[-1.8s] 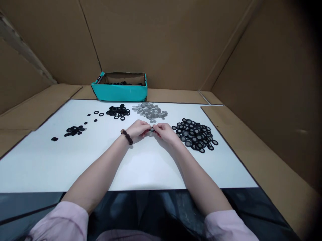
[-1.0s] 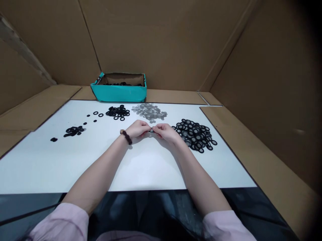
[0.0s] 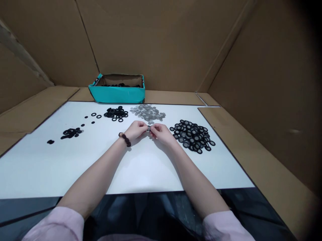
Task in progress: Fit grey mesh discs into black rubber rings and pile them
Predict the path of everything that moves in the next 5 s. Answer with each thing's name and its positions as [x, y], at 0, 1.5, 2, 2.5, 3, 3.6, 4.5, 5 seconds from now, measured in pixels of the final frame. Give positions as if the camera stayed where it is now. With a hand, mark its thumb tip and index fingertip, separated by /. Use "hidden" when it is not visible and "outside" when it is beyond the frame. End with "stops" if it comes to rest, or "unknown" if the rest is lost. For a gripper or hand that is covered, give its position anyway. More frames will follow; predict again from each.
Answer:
black rubber ring with mesh disc: [149, 129] [150, 127] [150, 128] [182, 120] hidden hidden hidden hidden
left hand: [148, 129]/[146, 131] [152, 130]/[151, 130] [152, 130]/[149, 131] [116, 114]/[115, 115] [117, 113]/[116, 112] [145, 114]/[144, 114] [144, 114]/[146, 114] [145, 122]/[150, 120]
right hand: [149, 127]/[151, 131] [151, 129]/[148, 126] [151, 129]/[148, 126] [184, 118]/[180, 117] [172, 117]/[170, 118] [156, 119]/[157, 124] [156, 120]/[157, 123] [151, 123]/[155, 126]

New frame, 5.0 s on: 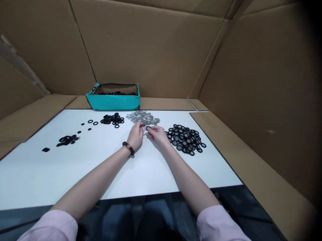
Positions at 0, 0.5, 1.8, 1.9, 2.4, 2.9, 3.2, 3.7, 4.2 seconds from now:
black rubber ring: [148, 128] [148, 131] [147, 134] stops
grey mesh disc: [144, 127] [147, 131] [147, 133] stops
left hand: [141, 128]/[145, 126] [145, 132]/[148, 133] [145, 130]/[147, 134] [145, 130]/[147, 134] [146, 133]/[144, 136] [148, 136]/[143, 139] stops
right hand: [146, 128]/[149, 131] [147, 135]/[149, 136] [147, 133]/[149, 136] [147, 133]/[149, 136] [146, 133]/[150, 138] stops

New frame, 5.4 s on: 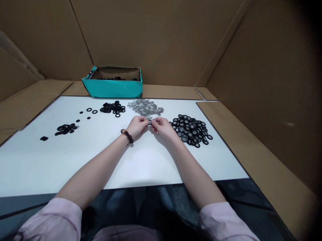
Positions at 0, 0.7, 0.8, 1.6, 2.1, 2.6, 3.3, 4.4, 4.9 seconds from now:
black rubber ring: [95, 112] [95, 112] [95, 112] [95, 112] [95, 112] [95, 112] hidden [154, 115] [154, 116]
left hand: [151, 123]/[146, 125] [149, 121]/[146, 122] [149, 121]/[146, 123] [151, 124]/[145, 125] [152, 123]/[147, 125] [154, 127]/[151, 128] [104, 108]/[105, 109] [142, 111]/[143, 112] [138, 113]/[140, 112]
right hand: [150, 120]/[153, 125] [150, 119]/[152, 118] [150, 119]/[151, 118] [149, 124]/[149, 120] [152, 123]/[151, 119] [153, 124]/[150, 124] unknown

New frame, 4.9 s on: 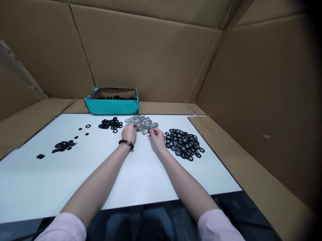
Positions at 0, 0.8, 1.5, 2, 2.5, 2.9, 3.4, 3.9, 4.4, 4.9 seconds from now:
black rubber ring: [150, 131] [143, 135] [143, 138] stops
left hand: [134, 128]/[137, 127] [140, 138]/[142, 137] [141, 139]/[142, 142] [140, 135]/[140, 140] [142, 138]/[139, 141] stops
right hand: [150, 130]/[150, 133] [142, 138]/[144, 140] [144, 138]/[145, 140] [140, 136]/[143, 142] [141, 136]/[145, 142] [141, 138]/[145, 143] [141, 135]/[147, 141] [143, 137]/[146, 142] [143, 133]/[146, 140] [141, 139]/[144, 142]

